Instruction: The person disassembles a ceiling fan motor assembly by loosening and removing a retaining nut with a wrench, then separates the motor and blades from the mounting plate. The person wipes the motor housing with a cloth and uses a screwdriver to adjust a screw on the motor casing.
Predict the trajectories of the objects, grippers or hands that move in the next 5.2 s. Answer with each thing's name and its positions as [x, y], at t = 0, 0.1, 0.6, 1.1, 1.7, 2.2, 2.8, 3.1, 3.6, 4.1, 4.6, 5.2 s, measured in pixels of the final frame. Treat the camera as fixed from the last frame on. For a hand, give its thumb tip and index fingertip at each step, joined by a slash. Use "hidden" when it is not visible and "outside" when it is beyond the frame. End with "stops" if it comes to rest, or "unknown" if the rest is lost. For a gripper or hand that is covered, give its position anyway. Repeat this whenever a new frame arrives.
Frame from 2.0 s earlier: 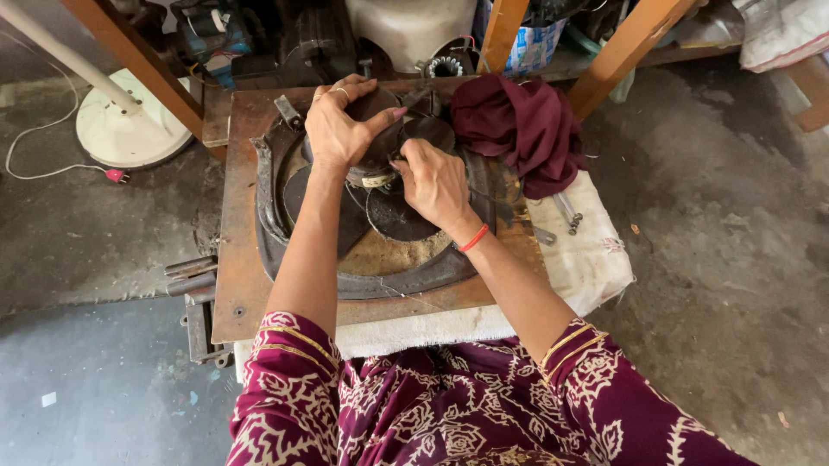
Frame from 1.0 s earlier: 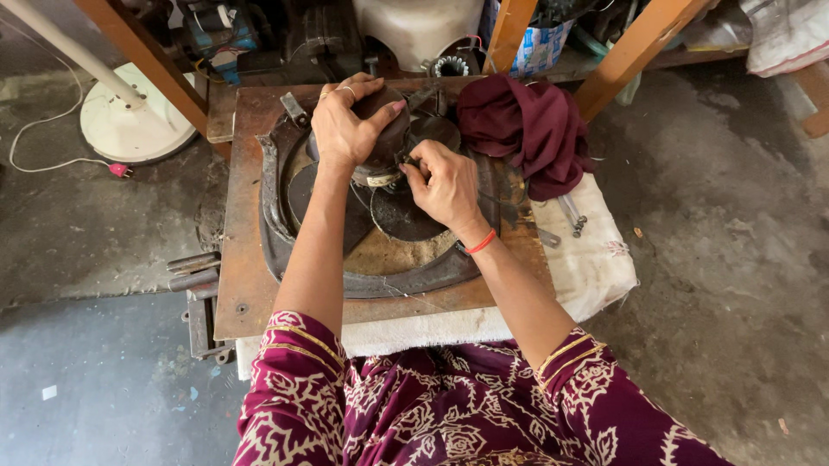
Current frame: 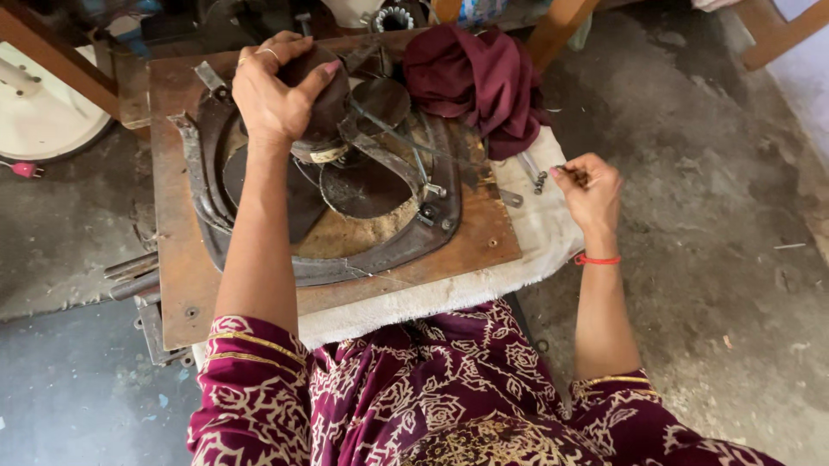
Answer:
bent metal support arm: [386, 158] [386, 158] [386, 158] [386, 158] [359, 150] [360, 157] [353, 159] [346, 159] [335, 158] [395, 187] [388, 182] [401, 218]
small metal nut: [560, 173] [554, 177] [537, 184] [524, 189] stops
left hand: [335, 72]/[307, 44] [335, 70]/[306, 40] [334, 70]/[307, 43] [288, 63]/[289, 45] [235, 126]/[185, 96] [366, 99]/[330, 41] [363, 101]/[326, 43] [363, 97]/[329, 43] [351, 93]/[328, 49] [352, 91]/[326, 50] [351, 93]/[325, 51] [353, 95]/[332, 45]
right hand: [555, 170]/[565, 171] [551, 176]/[561, 176] [525, 186]/[543, 184] [426, 133]/[427, 141] [346, 157]/[361, 140] [344, 168]/[364, 153] [347, 171]/[360, 156] [337, 164]/[358, 119] [301, 157]/[338, 149] [305, 178]/[332, 170] [305, 195]/[327, 183] [314, 227]/[331, 221]

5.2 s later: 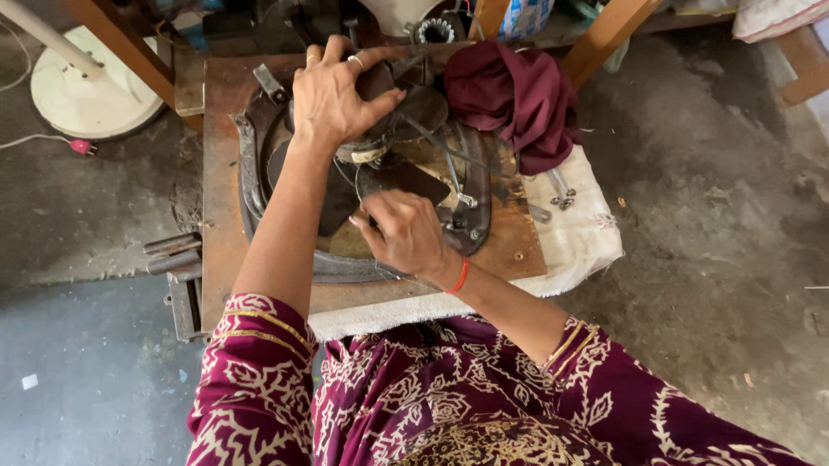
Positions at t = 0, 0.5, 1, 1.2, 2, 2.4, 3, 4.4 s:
bent metal support arm: [411, 67] [411, 67] [411, 67] [411, 67] hidden hidden [404, 79] [390, 57]
left hand: [399, 96]/[384, 48] [399, 98]/[388, 49] [402, 103]/[381, 45] [414, 116]/[371, 35] [364, 63]/[348, 57] [385, 59]/[353, 50] [386, 68]/[361, 52] [389, 68]/[354, 50]
right hand: [352, 218]/[369, 214] [369, 256]/[381, 253] [361, 263]/[373, 200] [360, 266]/[369, 222] [394, 86]/[378, 63] [396, 81]/[400, 79] [412, 95]/[405, 83] [380, 56]/[379, 46]

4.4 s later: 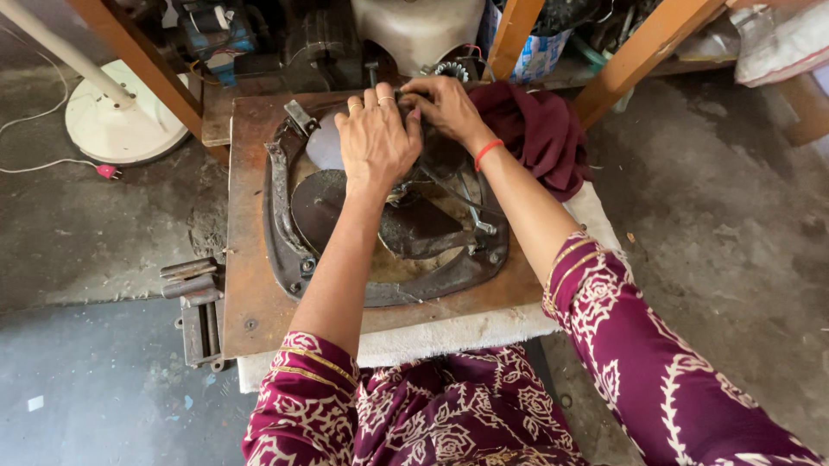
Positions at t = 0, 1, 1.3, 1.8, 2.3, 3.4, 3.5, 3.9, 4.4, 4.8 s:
bent metal support arm: [414, 100] hidden hidden [393, 43] [419, 60] stops
left hand: [416, 111]/[384, 94] [420, 114]/[377, 89] [422, 111]/[379, 89] [423, 114]/[378, 89] [334, 109]/[270, 87] [301, 143]/[299, 148] [303, 146]/[299, 148] [285, 146]/[262, 136] [283, 127]/[269, 129] [292, 114]/[264, 132]
right hand: [406, 99]/[405, 90] [367, 71]/[382, 74] [365, 44]/[393, 60] [370, 38]/[398, 54] [448, 145]/[448, 140] [482, 132]/[474, 131] [481, 132]/[473, 130] [482, 133]/[474, 132] [482, 132]/[475, 129] [461, 211]/[473, 198]

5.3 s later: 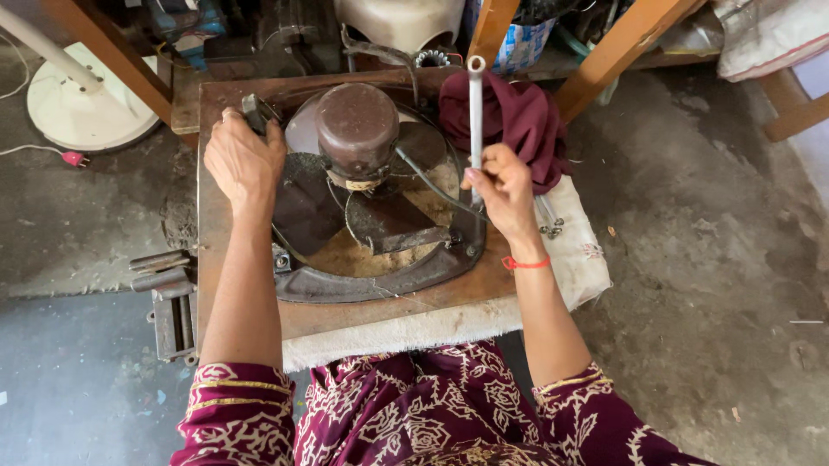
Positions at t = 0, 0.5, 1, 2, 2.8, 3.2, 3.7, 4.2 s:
brown fan motor with blades: [358, 151] [358, 151] [358, 151] [358, 151] [357, 154] [379, 141] [411, 97] [466, 92]
silver ring wrench: [475, 136] [530, 167] [547, 207] [520, 233] [513, 255] stops
left hand: [273, 122]/[240, 125] [274, 129]/[242, 132] [274, 127]/[245, 128] [272, 127]/[230, 114] [270, 239]/[219, 246] [260, 251]/[230, 245] [200, 219]/[254, 221] [216, 176]/[237, 218]
right hand: [469, 171]/[474, 167] [534, 190]/[536, 187] [534, 234]/[542, 225] [507, 212]/[520, 212] [331, 169]/[333, 88] [357, 137]/[391, 54] [464, 84]/[499, 49] [538, 84]/[543, 59]

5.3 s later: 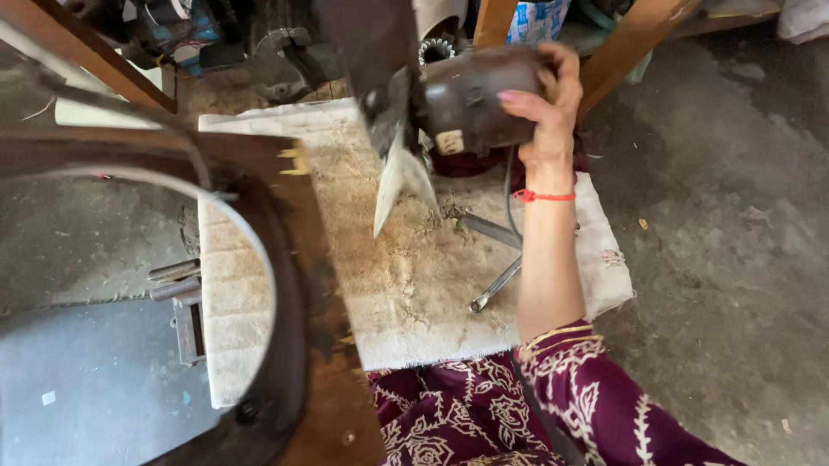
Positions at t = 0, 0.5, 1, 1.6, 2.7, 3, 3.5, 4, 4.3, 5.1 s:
brown fan motor with blades: [453, 104] [320, 194] [325, 197] [314, 208] [313, 188] [318, 190] stops
wooden mounting plate with metal ring: [129, 317] outside outside outside stops
maroon cloth: [473, 160] [473, 160] [473, 160] [473, 160] [473, 160] [470, 142] [496, 83] [486, 96] [230, 207] [275, 269]
left hand: [1, 320]/[27, 336] outside [5, 410]/[4, 411] [191, 304]/[172, 287] [300, 269]/[306, 268] [340, 274]/[340, 260] [338, 269]/[331, 252] [324, 272]/[262, 271] [247, 253]/[229, 207] [301, 280]/[235, 268]
right hand: [512, 104]/[540, 51] [290, 203]/[285, 115] [297, 205]/[295, 125] [344, 150]/[357, 117] [426, 230]/[435, 188] [475, 145]/[517, 83] [536, 49]/[548, 9] [592, 23]/outside [327, 208]/[296, 150] [411, 158]/[433, 148]

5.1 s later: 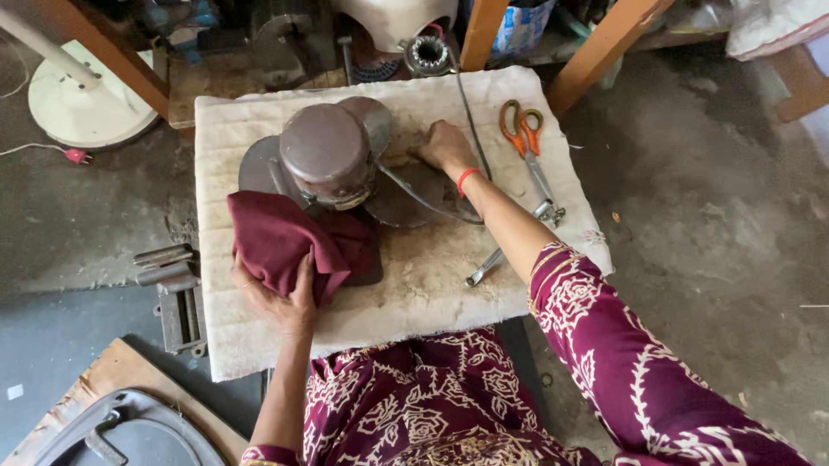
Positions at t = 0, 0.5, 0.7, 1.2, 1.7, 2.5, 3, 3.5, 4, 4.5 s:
maroon cloth: [295, 243] [303, 247] [299, 245] [296, 246] [296, 253] [512, 96] [325, 104] [355, 106] [341, 97] [462, 88]
small pale blue scrap: [417, 151] [436, 148] [488, 127] [551, 175] hidden hidden hidden hidden hidden hidden
left hand: [309, 263]/[244, 251] [299, 267]/[247, 264] [294, 266]/[244, 264] [285, 266]/[237, 266] [271, 260]/[230, 260] [379, 200]/[273, 114] [366, 177]/[282, 108] [360, 179]/[285, 103] [366, 181]/[295, 112] [375, 156]/[263, 141]
right hand: [412, 152]/[433, 144] [429, 142]/[438, 142] [485, 131]/[498, 135] [544, 176]/[556, 170] [530, 168]/[545, 159] [485, 112]/[504, 69] [319, 112]/[345, 84] [364, 108]/[355, 105] [350, 100]/[347, 98] [464, 87]/[468, 74]

